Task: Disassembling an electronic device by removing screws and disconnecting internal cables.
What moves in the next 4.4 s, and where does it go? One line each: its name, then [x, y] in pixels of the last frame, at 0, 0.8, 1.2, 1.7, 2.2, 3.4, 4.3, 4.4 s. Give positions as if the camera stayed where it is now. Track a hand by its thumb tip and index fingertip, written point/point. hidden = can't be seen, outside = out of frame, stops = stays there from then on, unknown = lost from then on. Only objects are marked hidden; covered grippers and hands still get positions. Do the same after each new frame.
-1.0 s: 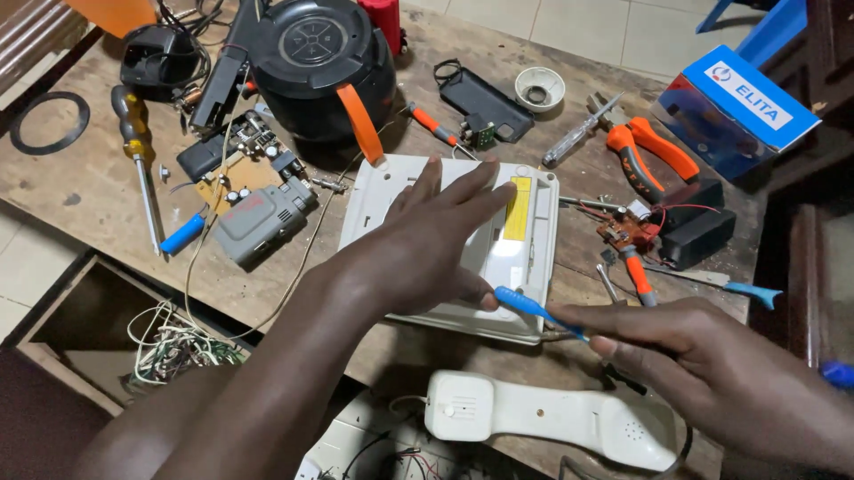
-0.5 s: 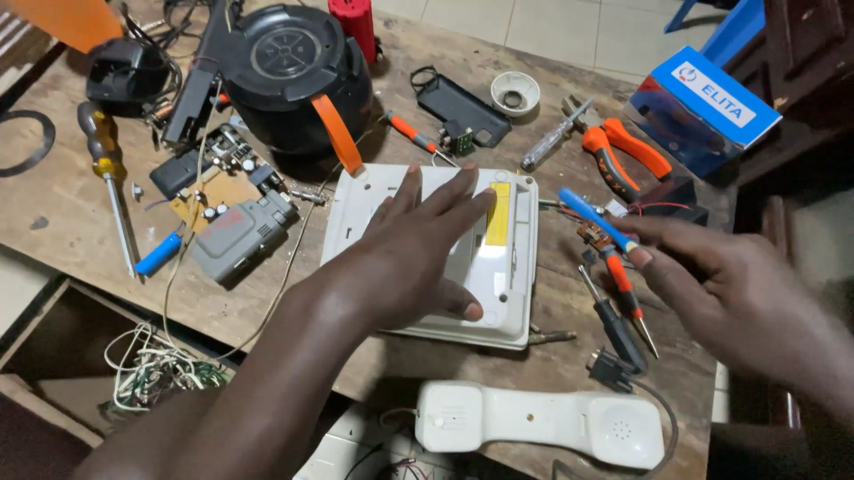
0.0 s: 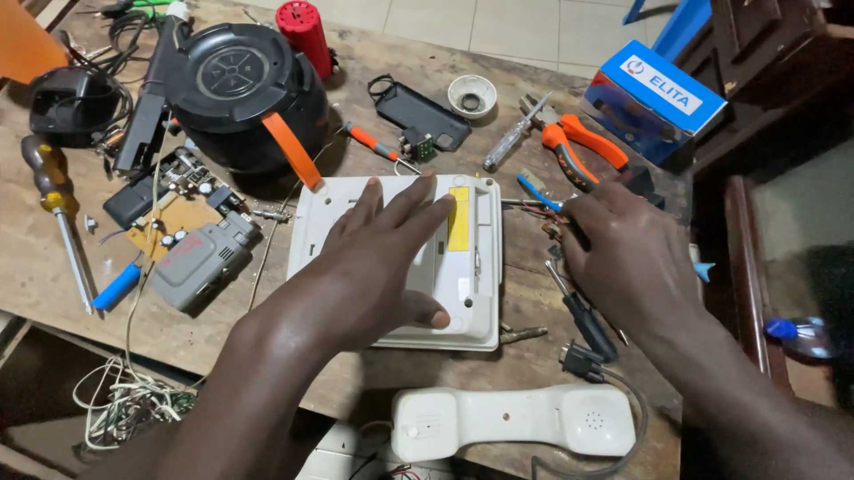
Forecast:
black-handled screwdriver: [582, 315] [578, 300] [659, 288] [680, 313] [643, 332] [476, 459] [488, 435] [494, 436]
white telephone handset: [514, 419] [514, 419] [509, 426] [507, 427] [353, 442] [104, 204] [139, 215] [139, 217]
gray cable with black connector: [642, 424] [642, 424] [642, 424] [613, 466] outside [274, 400] outside outside
left hand: [433, 322]/[446, 200] [434, 320]/[443, 223] outside/[587, 326] [590, 461]/[587, 391] outside/[482, 406] [120, 132]/[32, 141] [169, 145]/[89, 137] [169, 151]/[83, 133]
right hand: [567, 230]/[572, 223] [573, 319]/[603, 320] [639, 271]/[627, 262] [647, 286]/[618, 281] [610, 295]/[588, 301] [440, 426]/[438, 446] [455, 413]/[456, 429] [457, 414]/[460, 422]

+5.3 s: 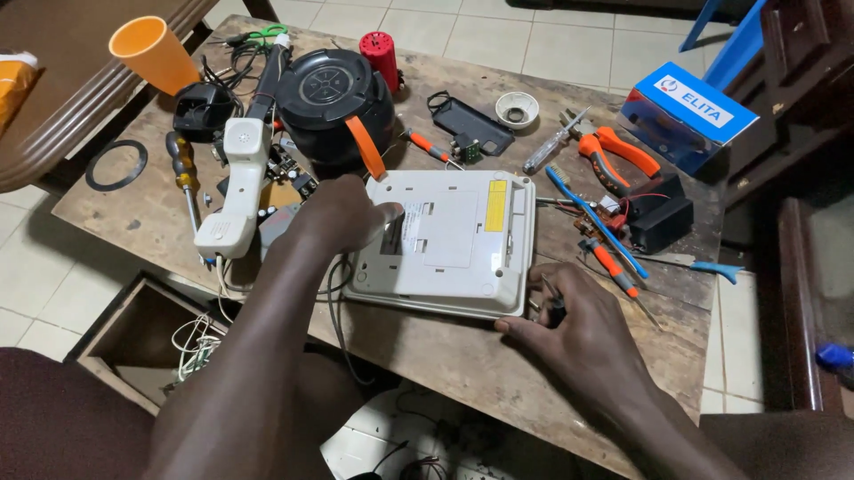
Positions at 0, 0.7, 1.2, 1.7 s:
black-handled screwdriver: [554, 307] [634, 271] [658, 255] [636, 258]
white telephone base: [440, 241] [487, 252] [492, 268] [504, 279]
left hand: [401, 208]/[360, 205] [432, 243]/[395, 195] [444, 280]/[396, 276] [464, 263]/[439, 235]
right hand: [498, 323]/[529, 291] [577, 304]/[612, 293] [608, 267]/[646, 269] [581, 257]/[598, 221]

